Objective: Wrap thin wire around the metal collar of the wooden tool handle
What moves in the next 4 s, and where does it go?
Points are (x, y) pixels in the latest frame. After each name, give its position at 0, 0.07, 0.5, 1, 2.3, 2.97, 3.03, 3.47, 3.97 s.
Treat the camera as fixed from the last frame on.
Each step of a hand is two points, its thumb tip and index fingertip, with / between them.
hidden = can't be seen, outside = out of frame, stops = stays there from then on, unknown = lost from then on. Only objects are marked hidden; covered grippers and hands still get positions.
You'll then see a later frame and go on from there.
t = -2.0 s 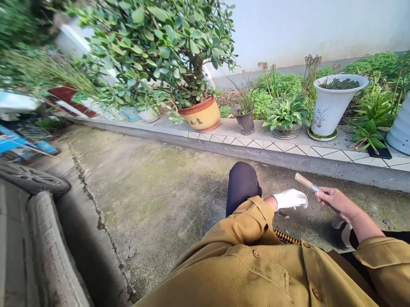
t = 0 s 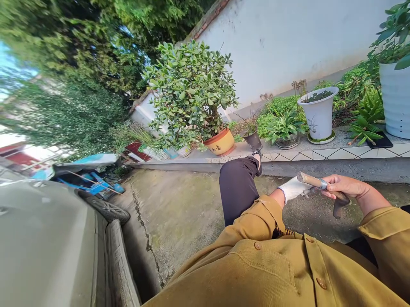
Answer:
wooden-handled tool with metal collar: (325, 186) (326, 186) (325, 186) (324, 185) (316, 186) (318, 208) (315, 209) (319, 188) (317, 184)
thin metal wire: (318, 187) (318, 187) (316, 188) (315, 187) (313, 191) (311, 203) (310, 203) (313, 193) (311, 188)
left hand: (319, 187)/(313, 191) (320, 186)/(313, 190) (315, 187)/(309, 191) (312, 185)/(310, 189) (308, 193)/(309, 196) (309, 199)/(308, 202) (309, 196)/(307, 199) (317, 205)/(314, 210) (309, 193)/(308, 200)
right hand: (327, 189)/(321, 194) (328, 189)/(322, 194) (325, 189)/(325, 195) (323, 188)/(324, 193) (313, 188)/(319, 195) (316, 215)/(324, 214) (313, 211)/(321, 213) (314, 190)/(320, 195) (314, 186)/(320, 194)

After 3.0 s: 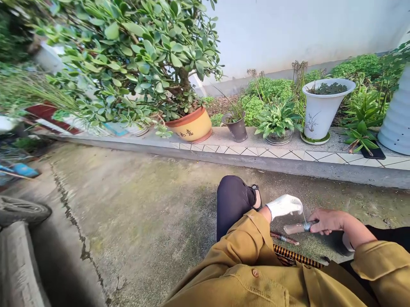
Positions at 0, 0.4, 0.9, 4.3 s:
wooden-handled tool with metal collar: (310, 226) (312, 199) (317, 199) (315, 206)
thin metal wire: (304, 218) (309, 207) (307, 202) (310, 211)
left hand: (303, 210)/(301, 213) (314, 223)/(308, 226) (305, 207)/(302, 214) (308, 221)/(306, 224)
right hand: (309, 231)/(316, 230) (307, 202)/(311, 206) (315, 203)/(317, 210) (316, 208)/(318, 211)

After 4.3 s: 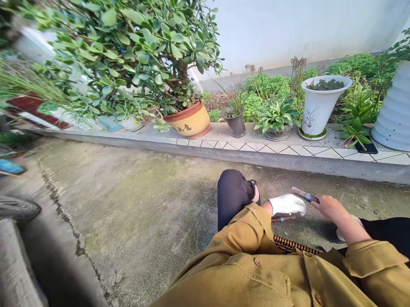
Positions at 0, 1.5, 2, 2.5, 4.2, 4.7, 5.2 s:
wooden-handled tool with metal collar: (311, 199) (311, 204) (309, 205) (320, 185) (319, 194) (315, 198) (323, 187)
thin metal wire: (306, 203) (305, 204) (307, 199) (310, 193) (308, 197) (310, 194) (312, 191)
left hand: (305, 211)/(302, 215) (300, 204)/(300, 207) unknown
right hand: (312, 201)/(314, 203) (310, 206)/(313, 213) (310, 205)/(314, 209) (317, 186)/(320, 195) (317, 195)/(320, 203) (316, 201)/(318, 204) (321, 187)/(320, 194)

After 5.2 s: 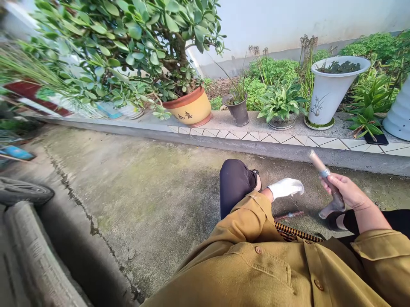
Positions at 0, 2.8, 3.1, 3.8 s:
wooden-handled tool with metal collar: (327, 177) (312, 197) (317, 185) (333, 203)
thin metal wire: (314, 182) hidden (307, 186) (328, 199)
right hand: (325, 178)/(322, 184) (310, 201)/(315, 203) (314, 186)/(316, 195) (333, 208)/(332, 210)

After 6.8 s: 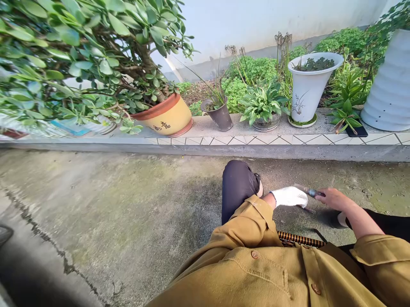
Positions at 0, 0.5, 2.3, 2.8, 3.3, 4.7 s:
wooden-handled tool with metal collar: (314, 194) (322, 183) (324, 181) (310, 217) (320, 185) (319, 182)
right hand: (315, 200)/(318, 202) (320, 185)/(323, 194) (321, 182)/(324, 190) (312, 219)/(318, 221) (319, 188)/(322, 193) (316, 181)/(319, 191)

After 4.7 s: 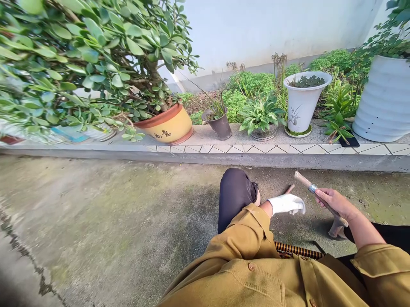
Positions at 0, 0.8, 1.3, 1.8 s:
wooden-handled tool with metal collar: (316, 191) (312, 204) (309, 205) (320, 192)
right hand: (313, 190)/(317, 199) (311, 205)/(315, 212) (310, 207)/(313, 212) (318, 193)/(321, 201)

